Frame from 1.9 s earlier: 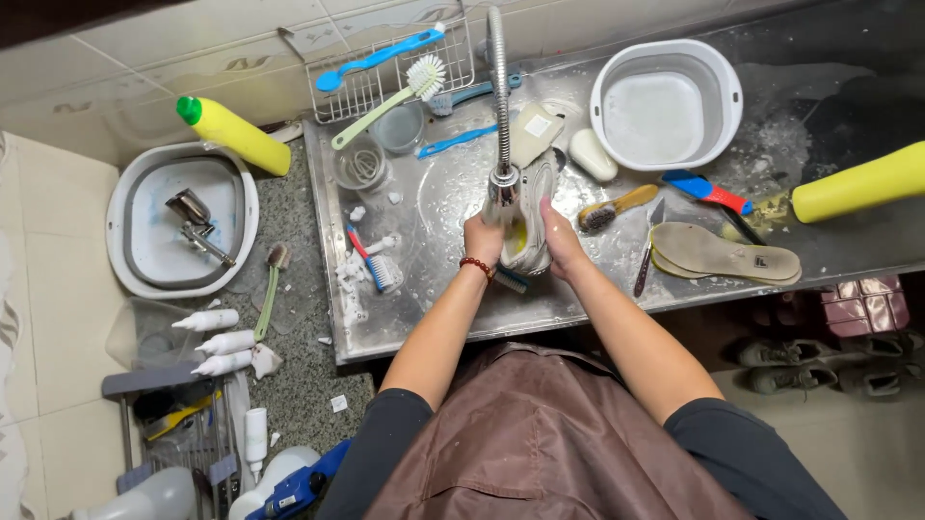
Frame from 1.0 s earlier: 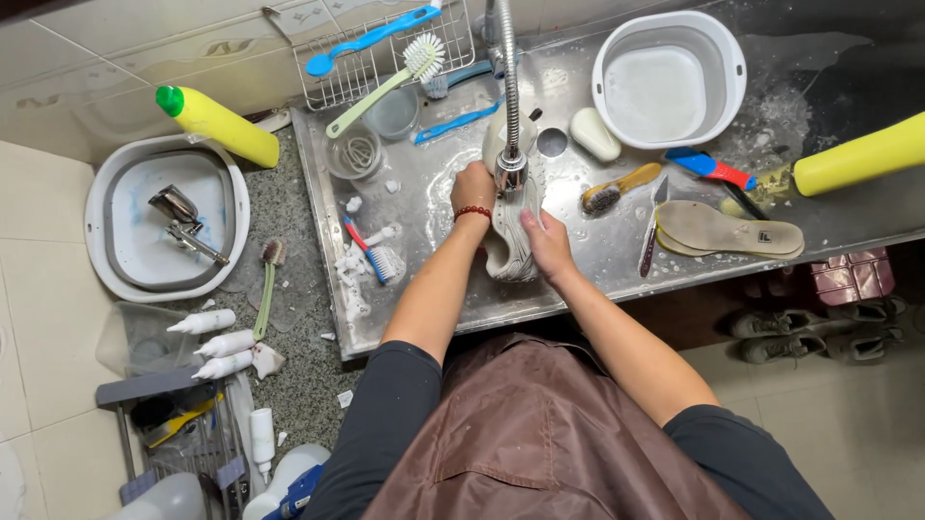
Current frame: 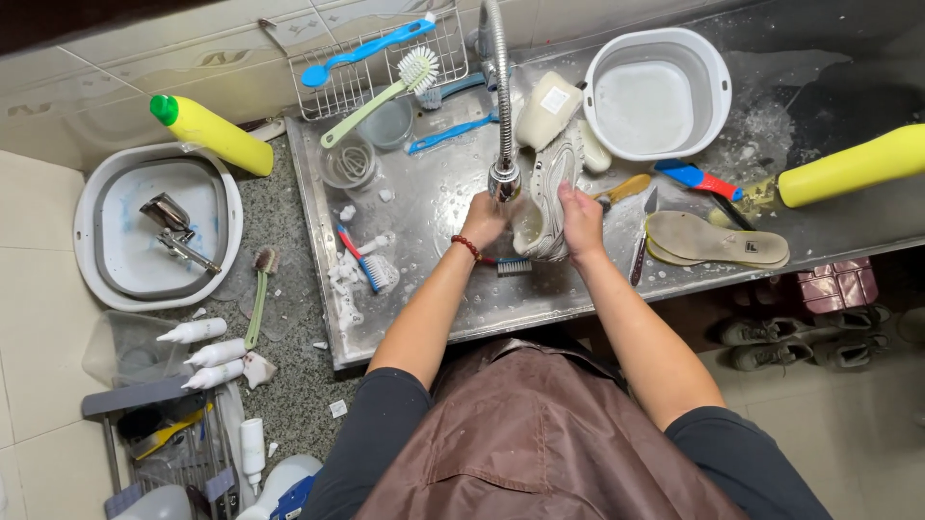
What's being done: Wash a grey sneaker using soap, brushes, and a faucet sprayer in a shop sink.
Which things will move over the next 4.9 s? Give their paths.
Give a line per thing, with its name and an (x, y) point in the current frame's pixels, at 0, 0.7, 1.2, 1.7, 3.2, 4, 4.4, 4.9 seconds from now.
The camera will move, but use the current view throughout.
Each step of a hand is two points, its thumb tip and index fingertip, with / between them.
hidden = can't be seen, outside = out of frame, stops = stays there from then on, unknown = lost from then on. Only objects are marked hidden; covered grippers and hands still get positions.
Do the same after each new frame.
grey sneaker with yellow interior: (546, 199) (544, 201) (521, 173) (503, 173) (490, 168) (476, 180) (467, 177) (462, 201)
left hand: (519, 205)/(516, 196) (523, 199)/(521, 193) (501, 186)/(494, 185) (493, 183)/(479, 183) (485, 187)/(477, 150) (465, 194)/(466, 199) (461, 193)/(451, 193) (453, 208)/(447, 214)
right hand: (567, 182)/(551, 194) (573, 190)/(553, 187) (516, 204)/(524, 197) (510, 214)/(515, 200) (471, 233)/(464, 231) (493, 202)/(495, 204) (473, 229)/(469, 220) (486, 217)/(483, 214)

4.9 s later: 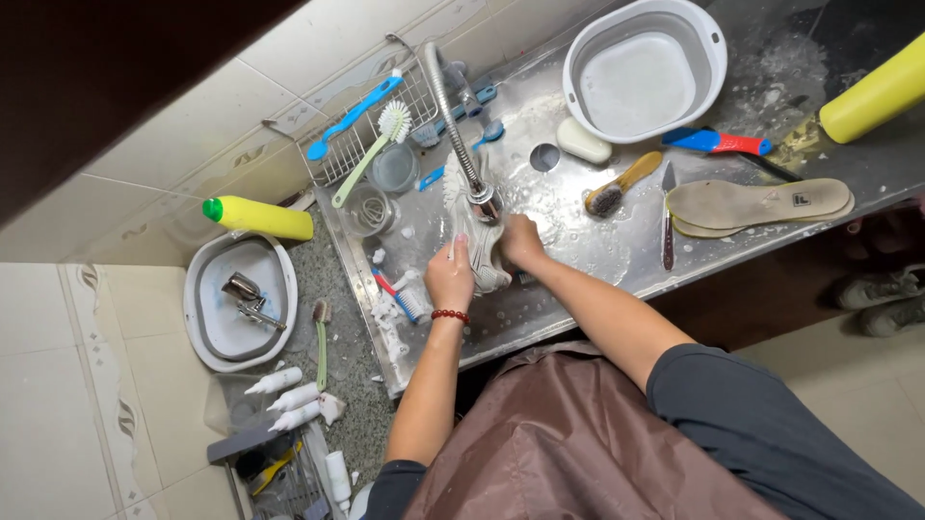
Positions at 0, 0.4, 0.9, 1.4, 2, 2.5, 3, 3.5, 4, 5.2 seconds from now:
grey sneaker with yellow interior: (476, 224) (475, 214) (499, 201) (503, 202) (474, 214) (457, 223) (459, 229) (485, 232) (496, 246) (529, 242)
left hand: (460, 236)/(460, 240) (460, 226)/(455, 230) (472, 225)/(470, 218) (476, 224)/(477, 217) (453, 232)/(463, 258) (439, 245)/(451, 261) (441, 253)/(445, 254) (462, 254)/(460, 255) (468, 249)/(493, 245) (522, 214)/(505, 205)
right hand: (507, 232)/(504, 230) (491, 244)/(488, 226) (493, 276)/(496, 278) (496, 268)/(512, 279) (511, 216)/(517, 241) (498, 218)/(500, 243) (493, 230)/(497, 234) (497, 212)/(504, 218) (521, 203)/(508, 201) (530, 219)/(546, 199)

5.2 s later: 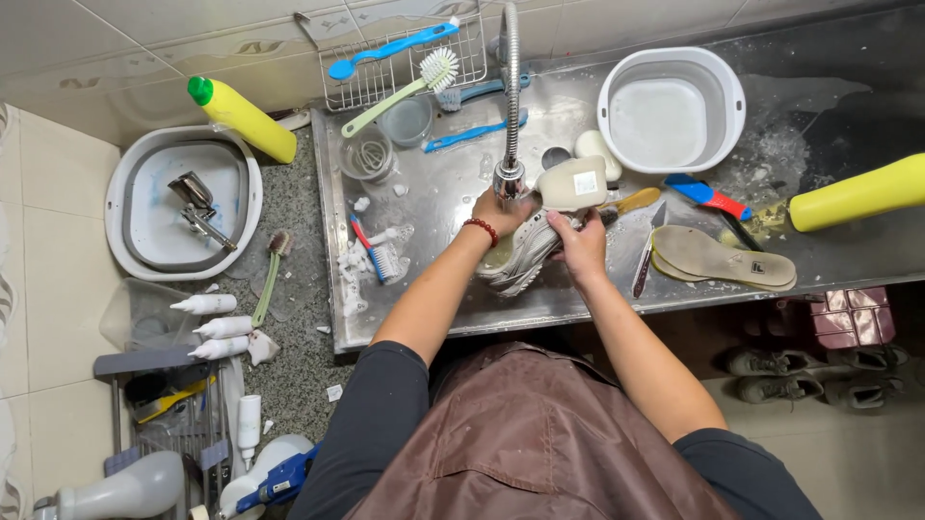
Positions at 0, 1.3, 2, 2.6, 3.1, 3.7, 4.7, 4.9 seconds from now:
grey sneaker with yellow interior: (538, 235) (540, 227) (565, 207) (576, 205) (588, 211) (582, 216) (573, 227) (533, 244)
left hand: (535, 207)/(519, 195) (499, 199)/(498, 204) (523, 232)/(511, 225) (515, 225)/(522, 218) (521, 211)/(522, 220) (503, 203)/(515, 198) (534, 207)/(543, 200) (537, 202)/(559, 200)
right hand: (552, 212)/(567, 198) (561, 212)/(583, 194) (568, 216)/(587, 195) (576, 237)/(584, 215) (593, 233)/(610, 218) (591, 238)/(598, 226) (552, 254)/(610, 175) (543, 269)/(536, 217)

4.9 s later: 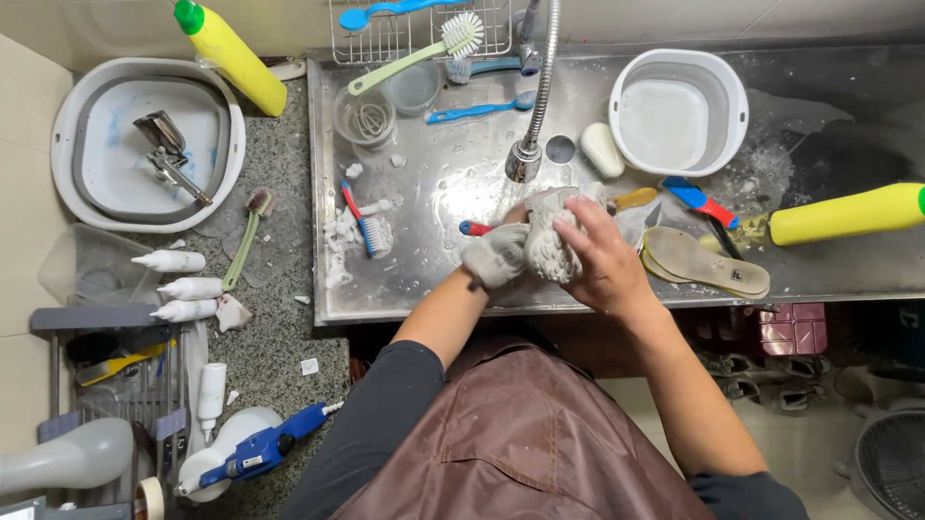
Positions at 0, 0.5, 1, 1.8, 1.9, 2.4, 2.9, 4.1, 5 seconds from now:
grey sneaker with yellow interior: (543, 238) (570, 229) (550, 215) (514, 213) (521, 209) (514, 206) (524, 205) (521, 207) (571, 200)
left hand: (546, 195)/(568, 195) (532, 200)/(489, 171) (546, 233)/(534, 221) (452, 215)/(430, 197) (470, 222)/(444, 201) (451, 205)/(440, 191) (469, 208)/(459, 189) (446, 207)/(431, 194) (488, 214)/(489, 199)
right hand: (555, 266)/(564, 214) (582, 260)/(592, 226) (597, 231)/(578, 220) (562, 226)/(559, 205) (591, 205)/(575, 191) (594, 206)/(575, 186) (609, 203)/(585, 184) (583, 202)/(564, 189) (633, 206)/(617, 189)

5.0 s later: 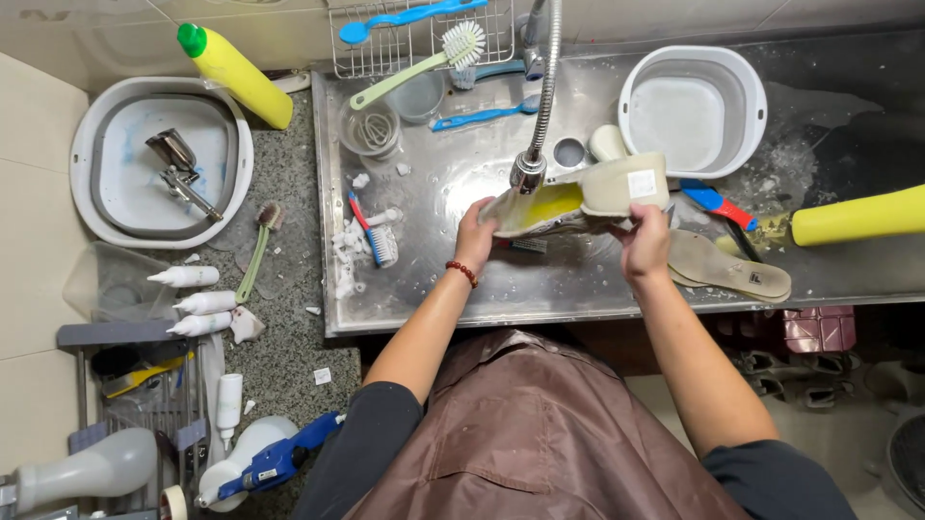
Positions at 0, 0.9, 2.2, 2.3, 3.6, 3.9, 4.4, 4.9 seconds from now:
grey sneaker with yellow interior: (575, 199) (598, 218) (571, 232) (570, 231) (573, 225) (574, 228) (580, 225) (540, 211)
left hand: (492, 215)/(494, 199) (543, 208)/(546, 194) (516, 198)/(519, 197) (515, 196)/(518, 196) (531, 206)/(508, 177) (524, 207)/(511, 177) (509, 190)/(525, 188) (480, 192)/(488, 183)
right hand: (639, 205)/(623, 187) (629, 288)/(617, 246) (643, 243)/(620, 242) (642, 241)/(619, 239) (645, 238)/(622, 233) (646, 237)/(620, 233) (658, 240)/(628, 215) (634, 204)/(601, 186)

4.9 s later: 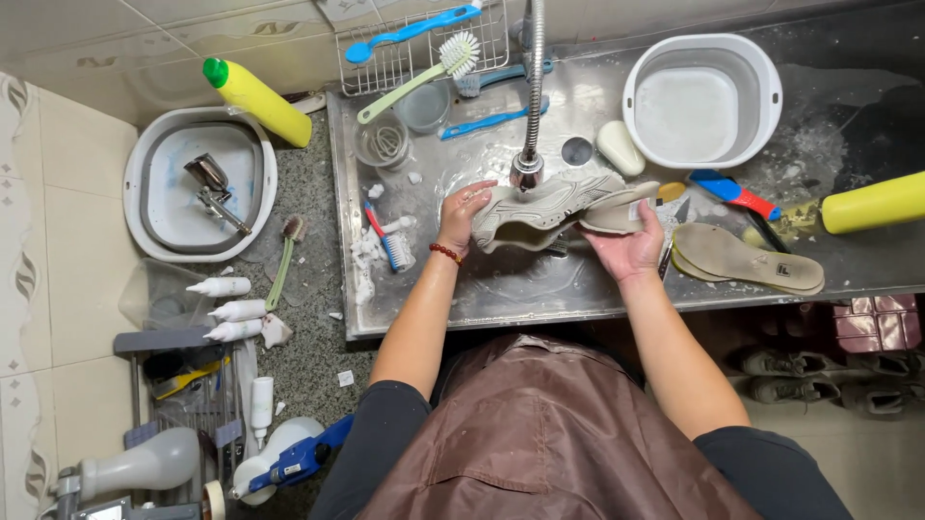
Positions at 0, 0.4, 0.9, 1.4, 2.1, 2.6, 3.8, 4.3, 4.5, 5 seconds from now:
grey sneaker with yellow interior: (549, 211) (523, 209) (471, 235) (467, 247) (462, 260) (458, 259) (470, 244) (491, 255) (486, 258) (479, 264)
left hand: (488, 195)/(497, 186) (465, 204)/(471, 190) (417, 245)/(421, 227) (400, 263)/(422, 247) (393, 277)/(425, 269) (395, 275)/(427, 267) (408, 264)/(430, 250) (428, 269)/(453, 256) (425, 271)/(453, 263) (419, 279)/(441, 270)
right hand: (644, 200)/(612, 184) (617, 186)/(586, 173) (547, 233)/(549, 223) (531, 196)/(528, 198) (521, 209)/(516, 204) (536, 186)/(509, 170) (508, 199)/(513, 186) (537, 193)/(539, 187) (539, 187)/(521, 175) (539, 171)/(501, 178)

